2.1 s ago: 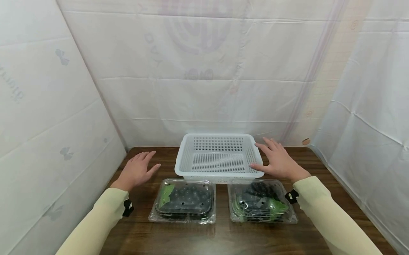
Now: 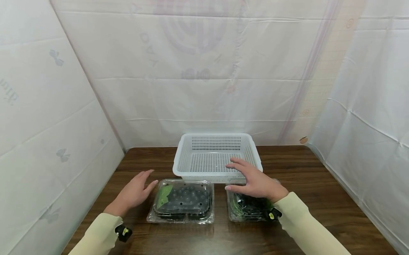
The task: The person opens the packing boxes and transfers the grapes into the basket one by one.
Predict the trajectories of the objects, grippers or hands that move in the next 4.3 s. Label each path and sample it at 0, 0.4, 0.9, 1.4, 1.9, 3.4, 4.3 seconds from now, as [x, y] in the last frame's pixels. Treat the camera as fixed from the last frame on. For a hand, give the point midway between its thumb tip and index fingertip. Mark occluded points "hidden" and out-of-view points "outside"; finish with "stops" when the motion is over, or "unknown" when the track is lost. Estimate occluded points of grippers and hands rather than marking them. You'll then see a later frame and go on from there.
left hand: [150, 177] [149, 180] [149, 184] [152, 187] [152, 190] [151, 195] [152, 195]
right hand: [221, 178] [218, 181] [213, 186] [208, 188] [204, 190] [190, 203] [185, 212]

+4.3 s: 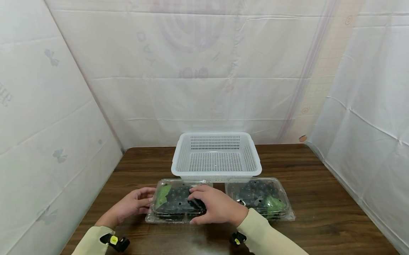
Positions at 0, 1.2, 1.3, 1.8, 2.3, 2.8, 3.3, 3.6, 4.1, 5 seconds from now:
right hand: [184, 212] [182, 211] [181, 211] [177, 211] [171, 212] [163, 213] [158, 214] [155, 213] [152, 213] [150, 212]

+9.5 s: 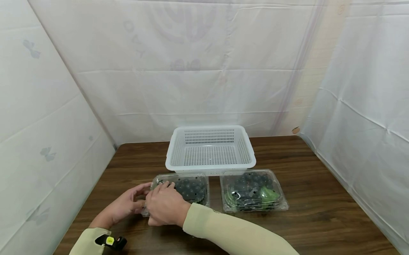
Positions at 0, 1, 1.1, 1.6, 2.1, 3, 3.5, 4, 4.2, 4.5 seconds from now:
right hand: [146, 205] [146, 200] [145, 201] [149, 206] [160, 205] [175, 205] [187, 205] [193, 204] stops

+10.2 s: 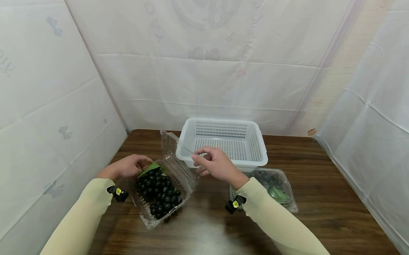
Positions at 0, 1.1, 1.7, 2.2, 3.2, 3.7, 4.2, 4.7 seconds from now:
clear plastic clamshell box of dark grapes: [166, 183] [163, 182] [157, 185] [153, 192] [163, 198] [172, 197] [177, 196] [178, 196]
left hand: [139, 167] [127, 196] [115, 189] [110, 188] [124, 184] [132, 182] [138, 178] [140, 178]
right hand: [187, 157] [186, 156] [183, 167] [183, 184] [203, 182] [212, 186] [217, 187] [220, 187]

